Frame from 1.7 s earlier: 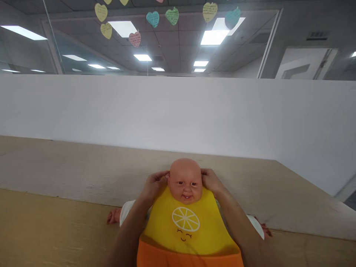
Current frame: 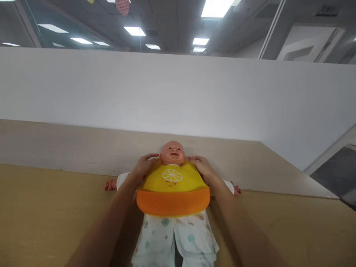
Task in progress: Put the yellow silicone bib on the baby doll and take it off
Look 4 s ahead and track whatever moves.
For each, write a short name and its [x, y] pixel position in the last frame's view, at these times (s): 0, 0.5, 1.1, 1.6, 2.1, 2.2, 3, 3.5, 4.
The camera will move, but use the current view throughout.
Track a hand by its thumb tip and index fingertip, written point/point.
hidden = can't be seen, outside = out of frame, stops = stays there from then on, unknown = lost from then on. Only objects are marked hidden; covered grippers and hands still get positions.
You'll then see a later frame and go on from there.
yellow silicone bib with orange pocket: [172, 185] [172, 177] [173, 181] stops
left hand: [159, 161]/[159, 157] [159, 167]/[157, 162] [145, 187]/[148, 179] [146, 205]/[147, 189] [120, 189]/[116, 182] [120, 189]/[118, 181] [114, 196]/[118, 187] [147, 156]/[149, 159] [155, 148]/[162, 152]
right hand: [189, 163]/[188, 162] [191, 169]/[191, 163] [205, 190]/[201, 179] [205, 208]/[200, 192] unknown

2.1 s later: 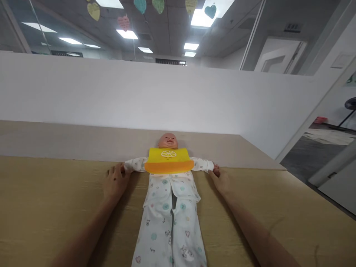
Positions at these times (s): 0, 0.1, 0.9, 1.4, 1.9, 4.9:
yellow silicone bib with orange pocket: [169, 160] [169, 160] [169, 160] [169, 160] [169, 160] outside
baby doll in white pajamas: [171, 181] [171, 181] [172, 181] [170, 182] [170, 182] outside
left hand: [128, 169]/[124, 165] [128, 169]/[125, 165] [125, 173]/[127, 167] [148, 145]/[150, 147] [154, 139]/[159, 143] [164, 239]/[163, 225]

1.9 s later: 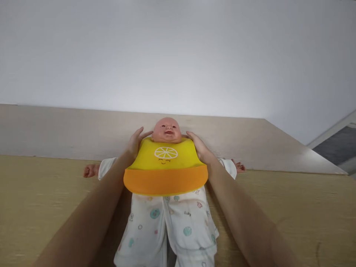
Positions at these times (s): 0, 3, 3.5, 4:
baby doll in white pajamas: [167, 199] outside outside outside
left hand: [145, 128]/[154, 133] outside outside outside

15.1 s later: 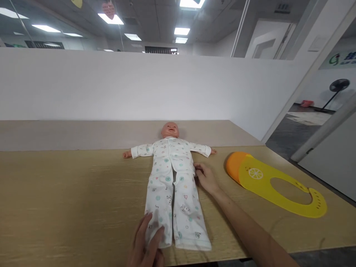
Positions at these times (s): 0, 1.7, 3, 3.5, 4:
right hand: [198, 173]/[193, 168] [192, 177]/[190, 164] [194, 174]/[192, 165] stops

